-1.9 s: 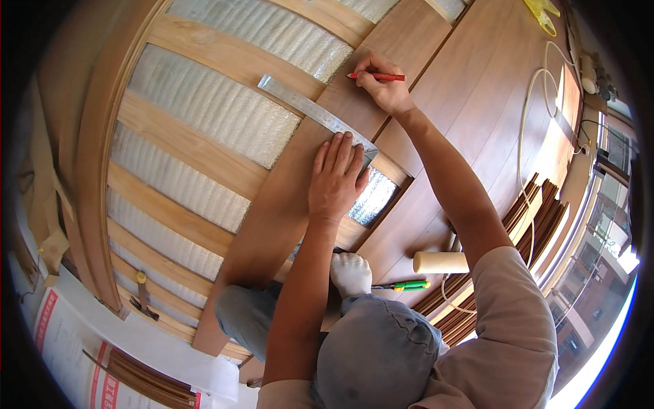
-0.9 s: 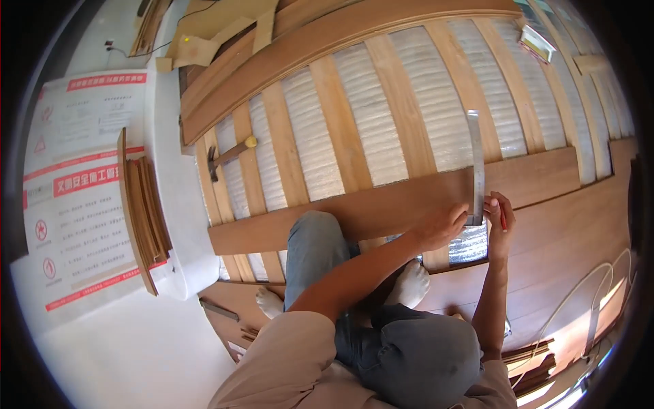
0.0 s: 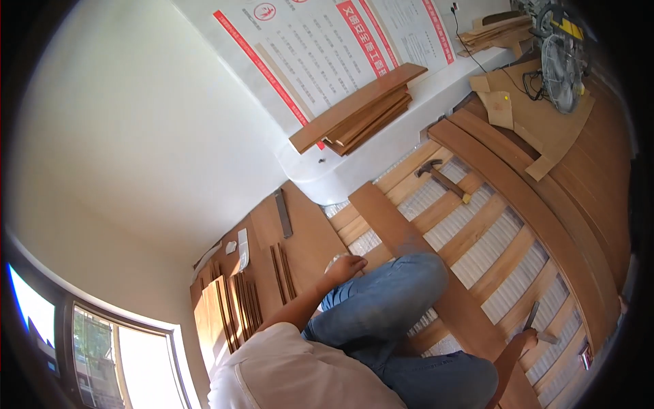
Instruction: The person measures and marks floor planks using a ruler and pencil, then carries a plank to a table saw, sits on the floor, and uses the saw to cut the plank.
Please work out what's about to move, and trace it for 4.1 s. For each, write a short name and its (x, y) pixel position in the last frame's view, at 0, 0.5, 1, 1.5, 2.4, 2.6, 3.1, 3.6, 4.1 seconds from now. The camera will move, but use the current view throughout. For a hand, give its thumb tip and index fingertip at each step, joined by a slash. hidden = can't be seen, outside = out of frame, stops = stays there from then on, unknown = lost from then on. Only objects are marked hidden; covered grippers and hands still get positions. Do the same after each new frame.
long brown wooden floor plank: (453, 304) (453, 304) (453, 304) (453, 304) (479, 349) (479, 340) (561, 325) hidden hidden
left hand: (366, 262)/(364, 264) (347, 272)/(350, 274) (420, 274)/(428, 257) (424, 283)/(438, 265) (428, 281)/(437, 270) (430, 275)/(438, 263) (482, 241)/(490, 232) (579, 263)/(581, 244) unknown
right hand: (531, 328)/(526, 332) (524, 328)/(529, 330) (475, 377)/(473, 373) (441, 396)/(439, 396) (475, 365)/(470, 370) (478, 368)/(473, 361) (563, 369)/(560, 357) unknown

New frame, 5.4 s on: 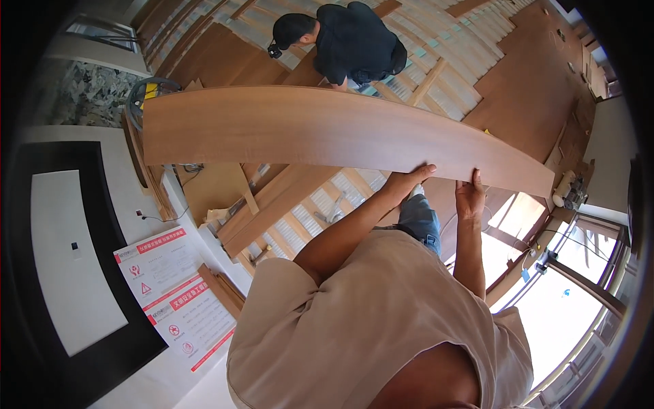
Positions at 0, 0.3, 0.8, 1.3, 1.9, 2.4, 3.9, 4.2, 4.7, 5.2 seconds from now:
long brown wooden floor plank: (373, 135) (418, 135) (463, 110) (491, 65) (490, 8) outside outside outside outside hidden
left hand: (432, 168)/(431, 161) (475, 189)/(472, 180) (454, 89)/(441, 85) (468, 56)/(456, 67) (468, 6)/(460, 15) outside outside outside outside unknown
right hand: (479, 172)/(479, 163) (507, 150)/(503, 145) (511, 110)/(508, 107) (509, 65)/(505, 64) (499, 11)/(494, 12) outside outside outside unknown

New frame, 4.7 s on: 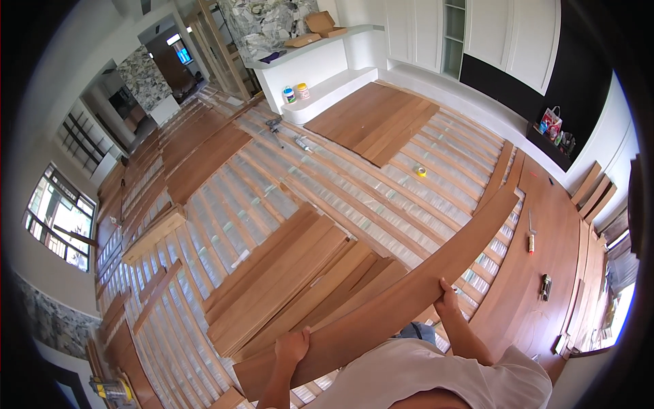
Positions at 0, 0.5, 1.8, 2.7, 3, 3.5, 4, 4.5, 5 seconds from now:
long brown wooden floor plank: (383, 314) (409, 224) (356, 99) (324, 70) (322, 77) (306, 74) (300, 78) stops
left hand: (307, 330)/(301, 343) (351, 244)/(342, 258) (319, 130)/(320, 129) (325, 65)/(324, 66) (317, 68)/(316, 70) (301, 67)/(300, 70) (295, 70)/(294, 72) stops
right hand: (443, 278)/(439, 274) (446, 200)/(442, 200) (387, 82)/(386, 83) (347, 54)/(346, 56) (354, 54)/(352, 57) (336, 54)/(334, 57) (332, 55)/(331, 59) (332, 53)/(332, 59) (336, 57)/(335, 63)

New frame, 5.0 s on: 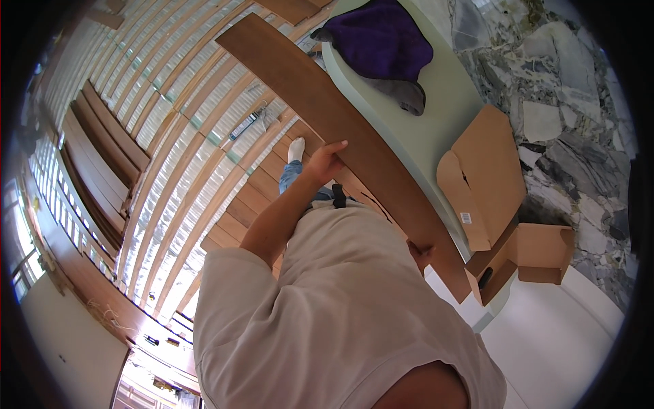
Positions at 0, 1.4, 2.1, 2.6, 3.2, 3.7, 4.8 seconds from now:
long brown wooden floor plank: (353, 138) (301, 132) (187, 69) (39, 161) (321, 218) (296, 257) (248, 248)
red pencil: hidden hidden hidden (299, 217) (368, 345) (311, 335) (253, 346)
left hand: (344, 141)/(353, 135) (318, 155)/(318, 148) (209, 198)/(217, 169) (77, 239)/(66, 201) (208, 237)/(203, 208) (257, 264)/(255, 233) (217, 255)/(198, 246)
right hand: (434, 246)/(423, 234) (409, 201)/(401, 196) (353, 190)/(344, 178) (289, 207)/(286, 206) (381, 347)/(384, 312) (307, 322)/(309, 338) (245, 334)/(234, 348)

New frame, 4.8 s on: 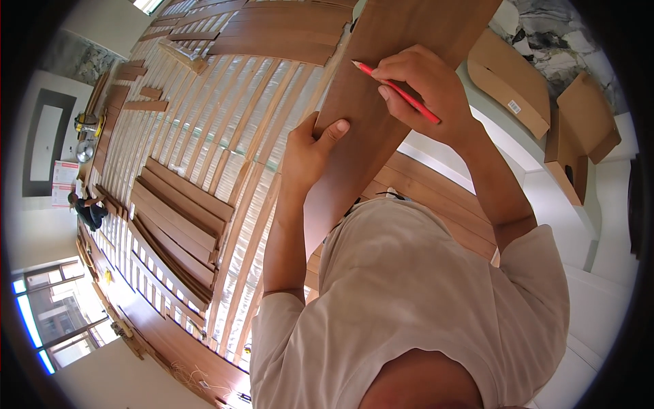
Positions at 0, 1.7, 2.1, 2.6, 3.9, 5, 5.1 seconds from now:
long brown wooden floor plank: (368, 112) (235, 59) (278, 71) (332, 106) (318, 117) (282, 39) (239, 17)
red pencil: (398, 92) (385, 174) (371, 197) hidden (387, 213) (334, 183) (331, 172)
left hand: (346, 123)/(324, 142) (233, 94)/(244, 92) (254, 86)/(261, 79) (324, 98)/(329, 97) (293, 113)/(301, 105) (240, 59)/(247, 54) (225, 47)/(232, 40)
right hand: (388, 89)/(383, 78) (375, 179)/(366, 182) (393, 171)/(370, 174) (439, 176)/(431, 178) (404, 207)/(400, 205) (351, 179)/(344, 174) (341, 166)/(332, 162)

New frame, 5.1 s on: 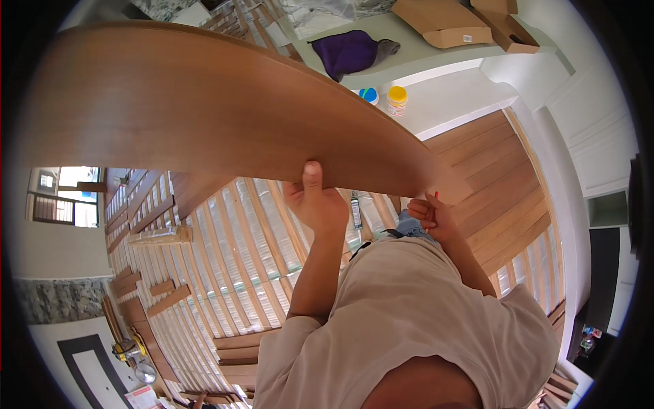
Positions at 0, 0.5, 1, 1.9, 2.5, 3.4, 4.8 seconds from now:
long brown wooden floor plank: (291, 123) (439, 126) (383, 216) (338, 187) (321, 156) (279, 126) (271, 121)
red pencil: (434, 200) (501, 174) (479, 198) (418, 161) (401, 144) (365, 121) (352, 108)
left hand: (311, 164)/(301, 154) (392, 145)/(379, 125) (373, 200)/(366, 210) (311, 180)/(301, 193) (294, 152)/(288, 161) (275, 117)/(273, 125) (270, 111)/(270, 122)
right hand: (436, 189)/(427, 194) (505, 157)/(477, 142) (475, 181)/(465, 190) (412, 152)/(403, 166) (395, 136)/(385, 150) (354, 117)/(352, 116) (339, 103)/(344, 99)

